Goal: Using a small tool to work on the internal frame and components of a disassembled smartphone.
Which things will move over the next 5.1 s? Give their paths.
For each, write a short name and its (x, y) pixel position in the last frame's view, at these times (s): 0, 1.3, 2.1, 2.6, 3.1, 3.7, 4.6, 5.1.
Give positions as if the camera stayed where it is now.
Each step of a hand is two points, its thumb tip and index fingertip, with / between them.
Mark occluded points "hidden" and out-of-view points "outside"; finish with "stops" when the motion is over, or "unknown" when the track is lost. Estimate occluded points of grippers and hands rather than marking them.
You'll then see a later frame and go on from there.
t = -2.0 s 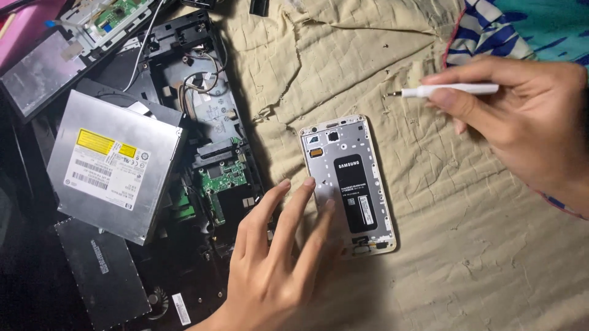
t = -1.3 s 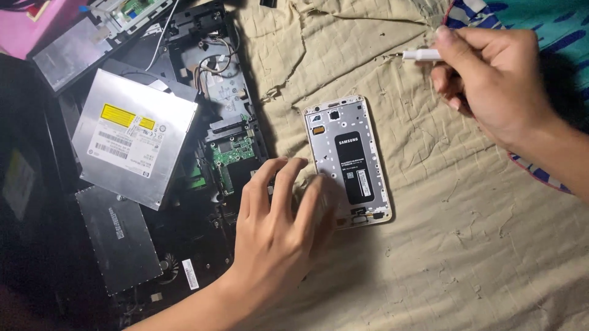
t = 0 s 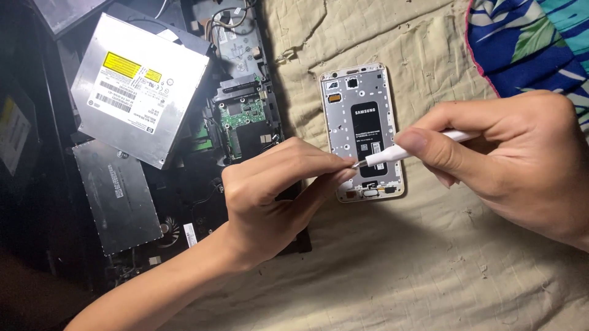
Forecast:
small white screwdriver: (414, 147) (453, 114) (462, 25) (476, 12) (500, 64) (401, 204) (553, 204) (492, 199)
left hand: (350, 175)/(349, 166) (342, 169)/(343, 169) (347, 131)/(339, 139) (378, 99)/(370, 99) unknown
right hand: (404, 137)/(405, 161) (440, 119)/(427, 109) (437, 31)/(446, 18) (454, 10)/(459, 5) (481, 60)/(473, 59) (386, 213)/(385, 200) (548, 205)/(553, 221) (504, 199)/(481, 190)

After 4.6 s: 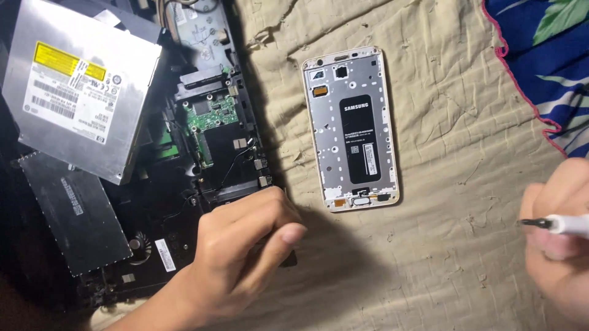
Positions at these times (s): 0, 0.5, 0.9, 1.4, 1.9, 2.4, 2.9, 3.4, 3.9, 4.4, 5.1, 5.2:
small white screwdriver: (572, 224) (505, 227) (428, 217) (389, 212) (378, 209) (371, 209) (350, 222) (359, 214) hidden hidden hidden hidden
left hand: (297, 227)/(290, 244) (312, 221)/(307, 216) (316, 229)/(308, 223) (320, 226)/(316, 216) (315, 237)/(315, 229) (311, 237)/(312, 232) (312, 233)/(306, 230) (316, 251)/(308, 222) (345, 276)/(329, 227) (353, 282)/(335, 222) (344, 271)/(334, 222) (344, 273)/(335, 222)
right hand: (568, 228)/(570, 242) (521, 234)/(492, 215) (411, 252)/(419, 212) (366, 240)/(370, 208) (366, 240)/(370, 220) (360, 241)/(363, 223) (348, 256)/(353, 241) (350, 242)/(344, 228) (343, 217)/(347, 201) (330, 207)/(342, 199) (333, 222)/(323, 192) (329, 209)/(326, 194)

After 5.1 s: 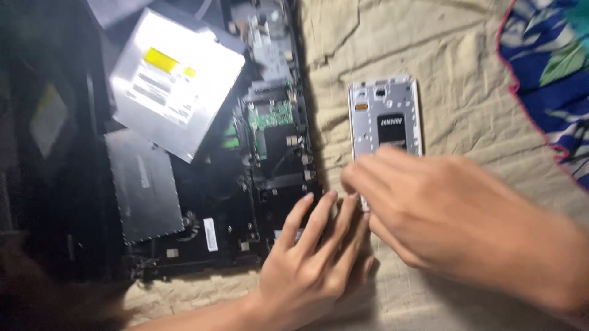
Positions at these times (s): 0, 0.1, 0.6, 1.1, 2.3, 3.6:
left hand: (375, 256)/(367, 213) (375, 258)/(367, 213) (381, 262)/(370, 216) (381, 262)/(370, 222) (391, 278)/(371, 222) (380, 269)/(378, 229)
right hand: (365, 214)/(357, 188) (362, 202)/(360, 190) (355, 209)/(358, 189) (369, 211)/(362, 203) (367, 212)/(373, 211) outside

